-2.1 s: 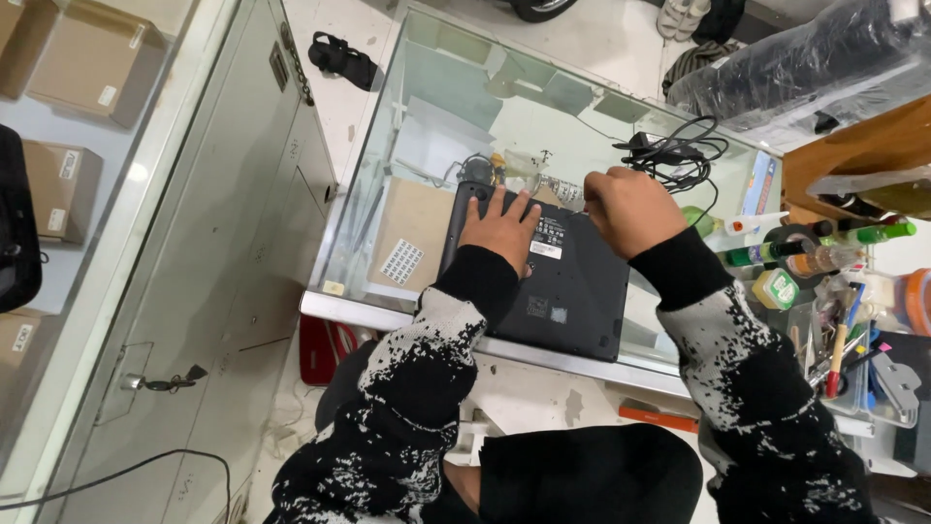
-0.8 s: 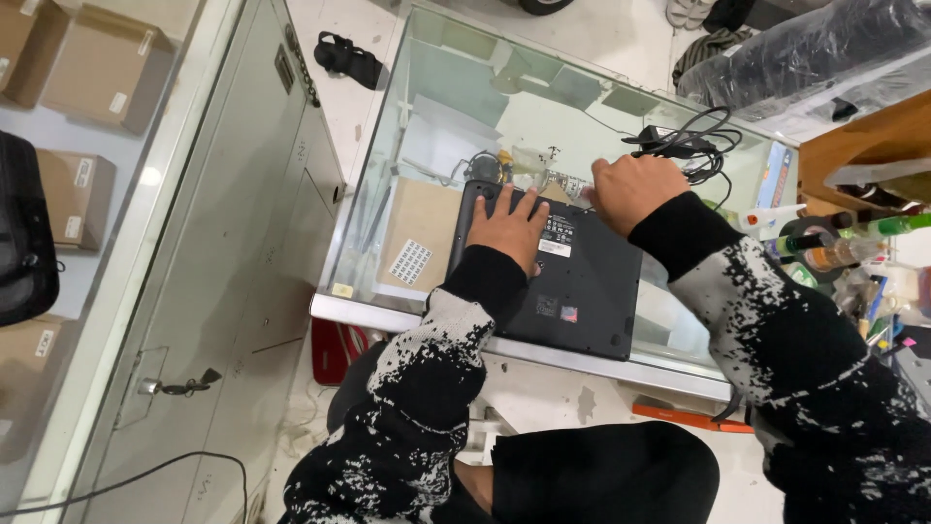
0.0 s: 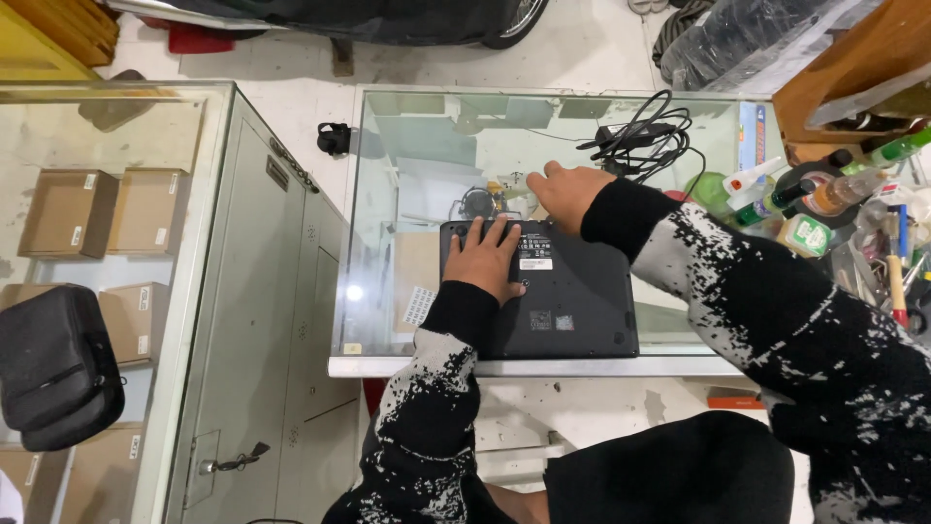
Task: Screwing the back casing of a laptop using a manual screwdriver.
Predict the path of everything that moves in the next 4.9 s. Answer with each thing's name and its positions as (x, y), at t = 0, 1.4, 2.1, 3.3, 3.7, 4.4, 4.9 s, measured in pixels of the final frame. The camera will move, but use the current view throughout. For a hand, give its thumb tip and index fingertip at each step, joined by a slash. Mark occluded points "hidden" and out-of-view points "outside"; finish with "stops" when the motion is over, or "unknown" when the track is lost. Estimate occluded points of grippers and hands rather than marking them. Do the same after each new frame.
screwdriver with red-collared translucent handle: hidden hidden (687, 291) (687, 290) (660, 307) (623, 303) (622, 304)
tiny laptop screw: hidden hidden hidden hidden (520, 279) (539, 288) (542, 285)
left hand: (521, 290)/(516, 230) (508, 193)/(507, 189) (505, 192)/(509, 188) (472, 204)/(469, 201) (516, 281)/(508, 275) (536, 288)/(531, 284) (539, 284)/(534, 279)
right hand: (565, 218)/(549, 192) (556, 222)/(564, 211) (571, 206)/(585, 201) (685, 300)/(701, 289) (662, 316)/(673, 296) (635, 314)/(641, 296) (635, 319)/(639, 300)

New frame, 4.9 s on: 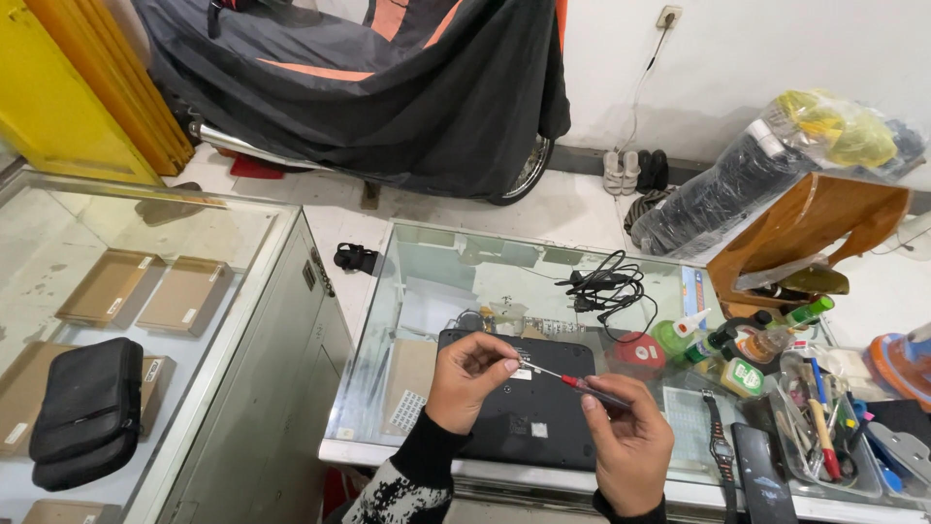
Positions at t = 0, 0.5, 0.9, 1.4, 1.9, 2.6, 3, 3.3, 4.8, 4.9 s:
screwdriver with red-collared translucent handle: (579, 384) (582, 388) (578, 382) (510, 331) (492, 327) (480, 307) (476, 313) stops
left hand: (518, 362)/(514, 357) (520, 364)/(518, 359) (513, 361)/(514, 346) (441, 345)/(437, 319) (447, 344)/(446, 328) (485, 324)/(479, 310) (478, 329)/(476, 316) (482, 329)/(480, 317) stops
right hand: (589, 397)/(591, 382) (590, 398)/(593, 383) (582, 388)/(583, 376) (510, 333)/(510, 323) (492, 328)/(491, 320) (476, 308)/(485, 303) (472, 311)/(485, 306) (487, 317)/(487, 305) (484, 306)/(497, 304) (478, 303)/(503, 308)

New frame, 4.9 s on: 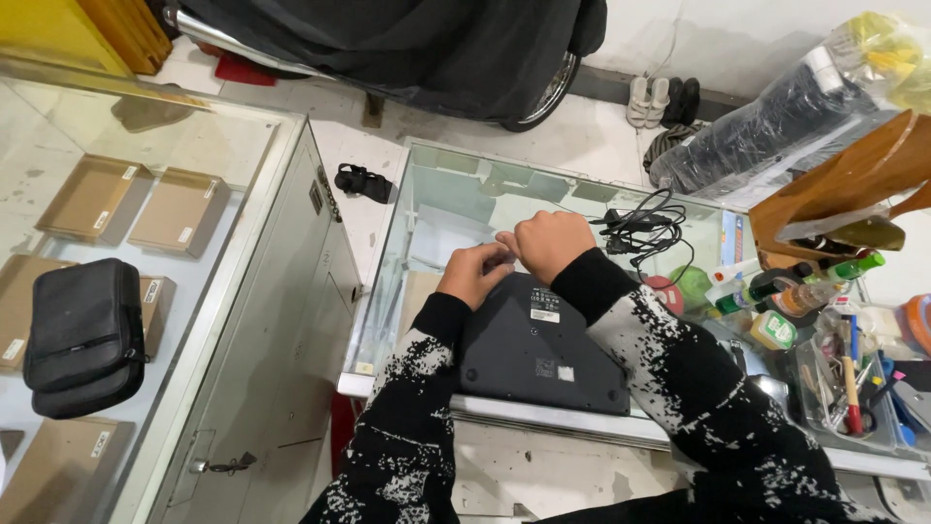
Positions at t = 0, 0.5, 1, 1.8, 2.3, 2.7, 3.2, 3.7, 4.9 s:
screwdriver with red-collared translucent handle: (512, 252) (512, 252) (512, 257) (513, 257) (508, 253) (508, 254) (505, 256) (670, 356) (682, 370)
left hand: (510, 269)/(511, 254) (511, 269)/(513, 253) (508, 267)/(510, 256) (509, 268)/(512, 256) (507, 267)/(510, 255) (505, 268)/(509, 258) (507, 268)/(509, 253) (522, 260)/(517, 257) (526, 255)/(524, 248)
right hand: (507, 240)/(533, 246) (520, 253)/(520, 243) (509, 244)/(534, 245) (519, 255)/(521, 247) (507, 246)/(525, 243) (512, 247)/(523, 240) (512, 257)/(511, 246) (677, 365)/(680, 361) (688, 374)/(697, 370)

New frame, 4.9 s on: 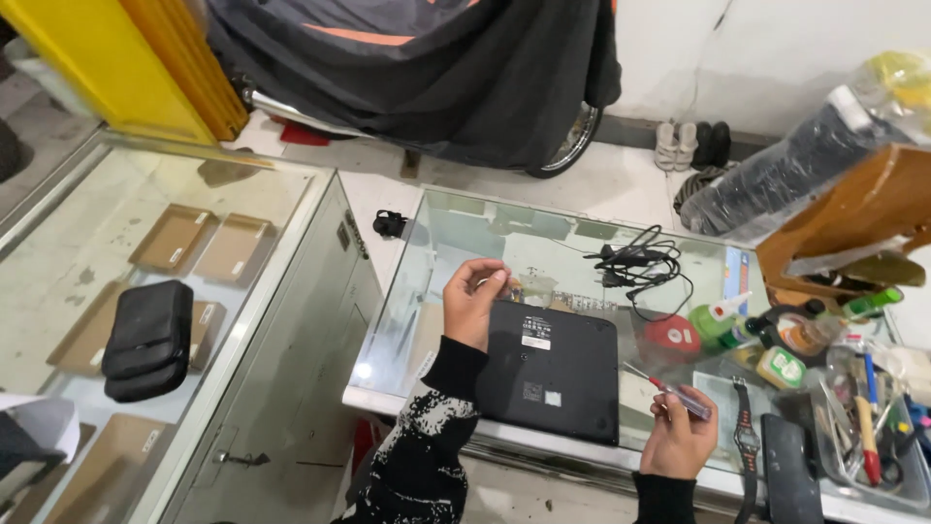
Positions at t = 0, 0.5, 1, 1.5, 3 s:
screwdriver with red-collared translucent handle: (669, 392) (615, 323) (589, 312) (595, 309) (484, 275)
tiny laptop screw: (508, 275) (504, 276) (503, 291) (505, 300) hidden
left hand: (503, 273)/(502, 267) (498, 274)/(502, 270) (498, 291)/(496, 279) (498, 302)/(497, 259) (461, 293)/(466, 282)
right hand: (674, 394)/(684, 392) (626, 332)/(630, 314) (597, 318)/(612, 306) (605, 311)/(614, 304) (474, 282)/(479, 273)

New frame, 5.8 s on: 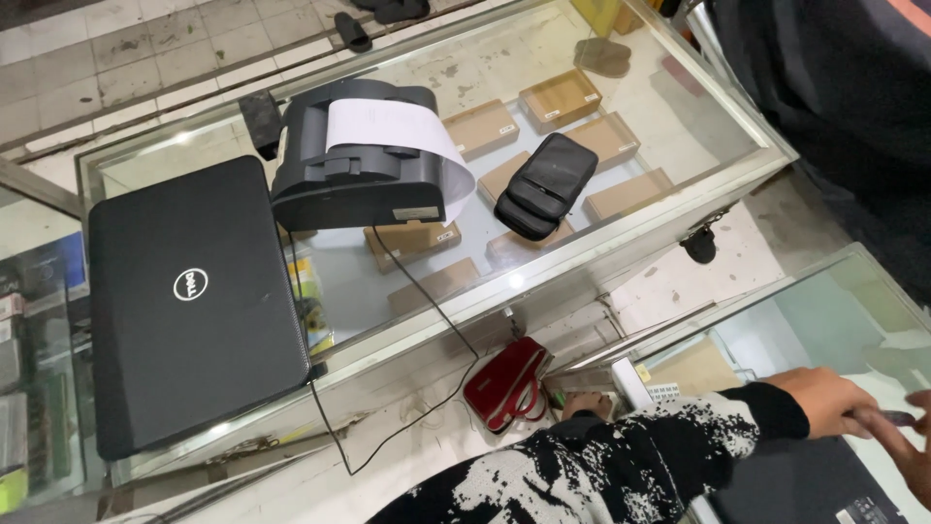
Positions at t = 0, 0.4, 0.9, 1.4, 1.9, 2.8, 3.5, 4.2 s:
screwdriver with red-collared translucent handle: hidden hidden (879, 411) outside outside outside outside outside
left hand: (872, 433)/(864, 424) (877, 435)/(868, 427) (862, 429)/(870, 414) (865, 439)/(873, 421) (899, 458)/(897, 462) (883, 446)/(889, 458) (891, 454)/(896, 456) outside

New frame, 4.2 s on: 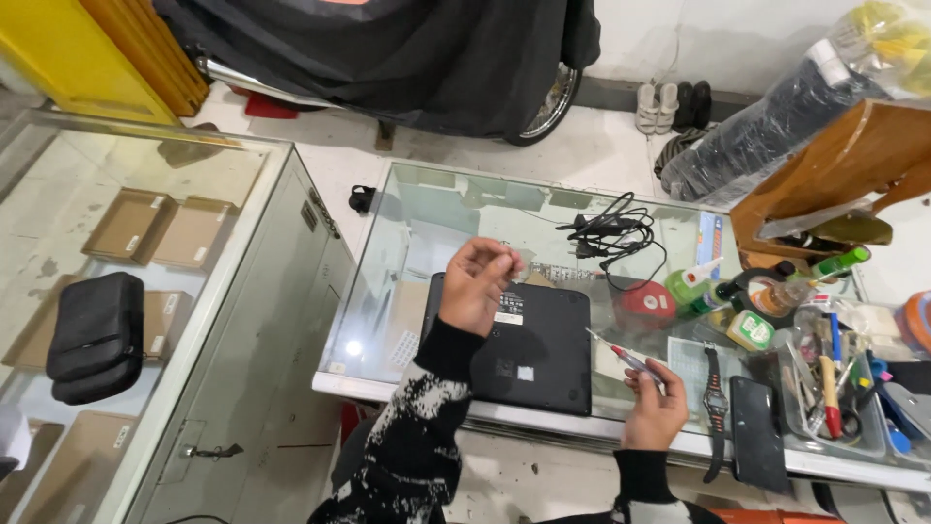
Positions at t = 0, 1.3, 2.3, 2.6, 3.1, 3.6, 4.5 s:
screwdriver with red-collared translucent handle: (627, 358) (602, 347) (539, 320) (521, 321) (509, 315) (498, 302) (504, 310)
tiny laptop screw: (512, 258) (524, 301) hidden hidden hidden hidden hidden
left hand: (509, 258)/(502, 251) (517, 303)/(516, 297) (455, 291)/(445, 254) (451, 291)/(443, 254) (470, 310)/(474, 283) (501, 327)/(501, 314) (507, 330)/(508, 319)
right hand: (645, 373)/(652, 363) (622, 361)/(648, 350) (538, 317)/(547, 311) (518, 319)/(524, 313) (497, 317)/(513, 316) (507, 312)/(508, 302) (500, 299)/(526, 305)

